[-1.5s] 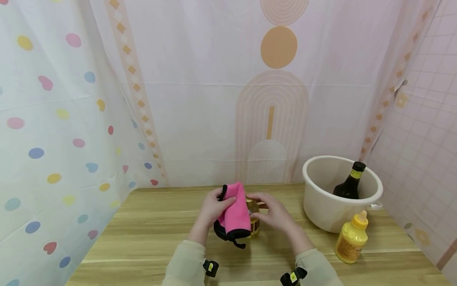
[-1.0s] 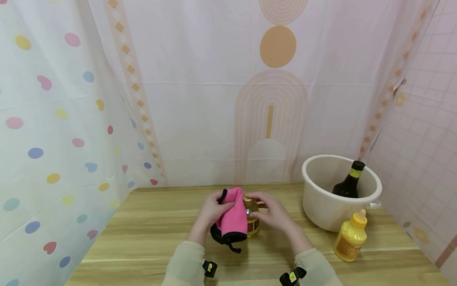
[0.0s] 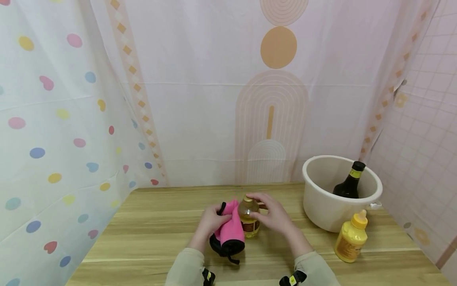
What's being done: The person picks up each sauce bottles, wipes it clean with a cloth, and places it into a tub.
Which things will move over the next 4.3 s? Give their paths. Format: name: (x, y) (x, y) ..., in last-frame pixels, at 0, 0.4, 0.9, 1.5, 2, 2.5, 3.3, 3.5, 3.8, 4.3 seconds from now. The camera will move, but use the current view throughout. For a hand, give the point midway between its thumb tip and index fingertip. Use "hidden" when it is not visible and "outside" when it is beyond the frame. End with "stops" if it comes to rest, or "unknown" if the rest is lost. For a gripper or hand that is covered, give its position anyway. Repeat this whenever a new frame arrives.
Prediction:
pink cloth with black trim: (231, 230) (233, 236) (229, 235) (224, 218) (234, 215) (233, 217) (229, 225) (229, 228) (229, 232) (227, 234)
left hand: (222, 213) (224, 220) (220, 218) (213, 199) (224, 196) (224, 199) (219, 210) (219, 213) (219, 217) (217, 213)

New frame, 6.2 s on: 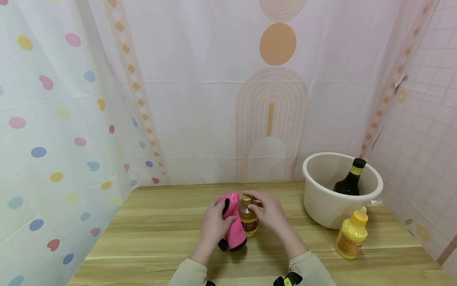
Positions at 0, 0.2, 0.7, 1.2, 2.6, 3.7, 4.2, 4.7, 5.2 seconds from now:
pink cloth with black trim: (233, 222) (234, 228) (234, 235) (229, 231) (235, 219) (232, 232) (233, 237) (223, 227) (227, 214)
left hand: (222, 208) (222, 213) (222, 221) (219, 215) (223, 206) (221, 220) (221, 225) (211, 211) (217, 197)

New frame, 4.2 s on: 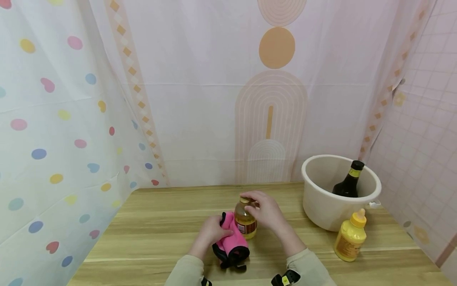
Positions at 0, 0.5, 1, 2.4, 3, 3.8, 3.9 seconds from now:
pink cloth with black trim: (232, 239) (222, 229) (226, 216) (228, 232) (231, 237) (215, 230) (215, 230)
left hand: (220, 227) (210, 212) (216, 199) (218, 220) (219, 225) (206, 211) (206, 210)

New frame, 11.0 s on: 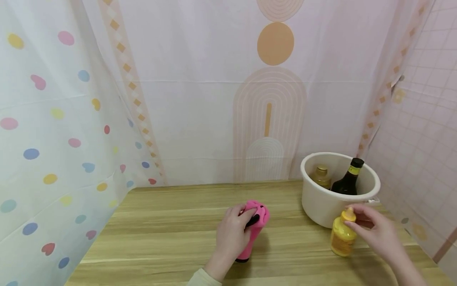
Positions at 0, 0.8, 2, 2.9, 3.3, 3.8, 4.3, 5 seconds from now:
pink cloth with black trim: (252, 225) (241, 222) (236, 223) (244, 221) (242, 225) (240, 235) (240, 239) (235, 220)
yellow squeeze bottle: (343, 234) (280, 217) (253, 220) stops
left hand: (241, 216) (229, 206) (222, 206) (231, 203) (230, 207) (228, 217) (227, 224) (223, 202)
right hand: (334, 215) (270, 201) (240, 200) stops

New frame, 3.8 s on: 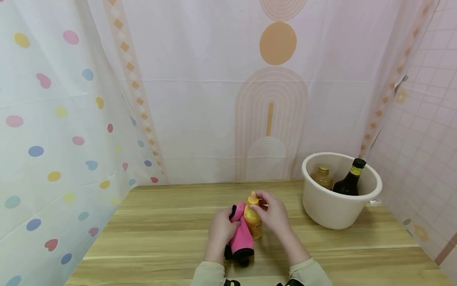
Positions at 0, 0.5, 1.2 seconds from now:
pink cloth with black trim: (241, 234) (241, 238) (236, 219)
left hand: (229, 216) (228, 223) (224, 201)

